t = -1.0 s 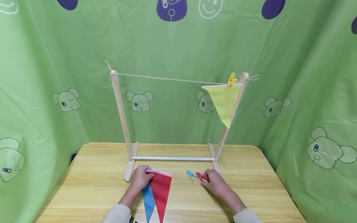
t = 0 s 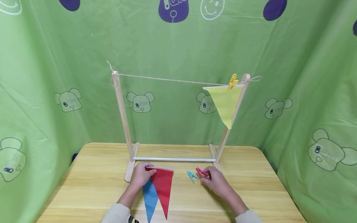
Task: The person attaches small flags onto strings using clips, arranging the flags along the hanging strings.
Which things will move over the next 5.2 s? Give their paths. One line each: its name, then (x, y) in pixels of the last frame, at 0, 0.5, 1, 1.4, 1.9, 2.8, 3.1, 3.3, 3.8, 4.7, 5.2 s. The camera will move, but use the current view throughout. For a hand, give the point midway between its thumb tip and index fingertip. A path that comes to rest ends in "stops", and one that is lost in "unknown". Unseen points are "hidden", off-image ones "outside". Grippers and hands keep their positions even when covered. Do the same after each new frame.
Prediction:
red triangular flag: (162, 185) (163, 180) (161, 177) (162, 174) (165, 169) (168, 158) (169, 154) (169, 152) (170, 147) (171, 141) (173, 135)
red clothespin: (201, 173) (201, 169) (203, 163) (204, 162) (203, 158) (206, 145) (206, 142) (206, 140) (205, 135) (206, 125) (205, 119)
left hand: (165, 168) (165, 164) (165, 160) (166, 158) (167, 155) (170, 147) (171, 144) (172, 142) (172, 137) (172, 128) (174, 122)
right hand: (210, 176) (210, 172) (212, 166) (213, 163) (213, 160) (216, 146) (217, 144) (217, 141) (216, 136) (217, 125) (217, 120)

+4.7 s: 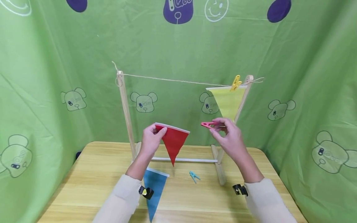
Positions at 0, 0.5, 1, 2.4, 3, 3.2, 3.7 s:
red triangular flag: (174, 141) (176, 135) (177, 128) (181, 118) (184, 113) (185, 112) (187, 109)
red clothespin: (209, 125) (207, 120) (207, 113) (202, 97) (202, 88) (202, 86) (203, 80)
left hand: (175, 128) (177, 122) (177, 116) (181, 104) (182, 100) (183, 99) (184, 96)
right hand: (220, 126) (220, 120) (218, 113) (214, 96) (214, 88) (214, 85) (215, 80)

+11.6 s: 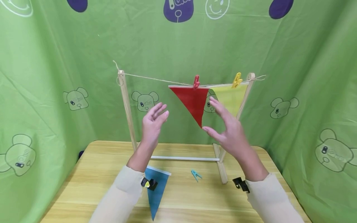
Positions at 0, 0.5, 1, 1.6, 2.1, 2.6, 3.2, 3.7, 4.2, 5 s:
left hand: (174, 107) (172, 120) (169, 133) (166, 144) (163, 154) (160, 162) (160, 167) (162, 172) (162, 172) (161, 167)
right hand: (214, 115) (215, 127) (214, 140) (212, 153) (208, 161) (206, 168) (205, 172) (204, 175) stops

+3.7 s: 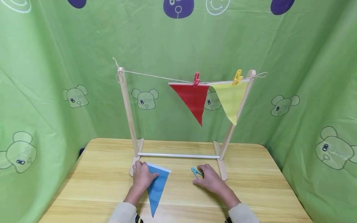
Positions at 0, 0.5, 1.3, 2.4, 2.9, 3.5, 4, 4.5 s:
left hand: (162, 169) (162, 170) (161, 165) (160, 164) (161, 164) (163, 163) stops

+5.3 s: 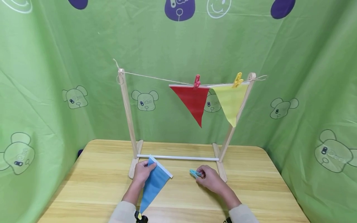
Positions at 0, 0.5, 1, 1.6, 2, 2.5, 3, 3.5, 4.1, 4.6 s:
blue triangular flag: (155, 182) (154, 180) (155, 177) (156, 171) (157, 167) (157, 162) (157, 157) (156, 152) (155, 146) (155, 140)
light blue clothespin: (195, 173) (196, 168) (197, 162) (197, 157) (195, 154) (195, 150) (195, 143) (195, 136) (195, 131) (195, 128)
left hand: (165, 162) (164, 160) (164, 158) (164, 155) (164, 152) (163, 148) (162, 144) (160, 138) (159, 132) (159, 126)
right hand: (205, 175) (206, 170) (206, 164) (206, 158) (205, 155) (205, 151) (205, 145) (207, 137) (207, 132) (207, 128)

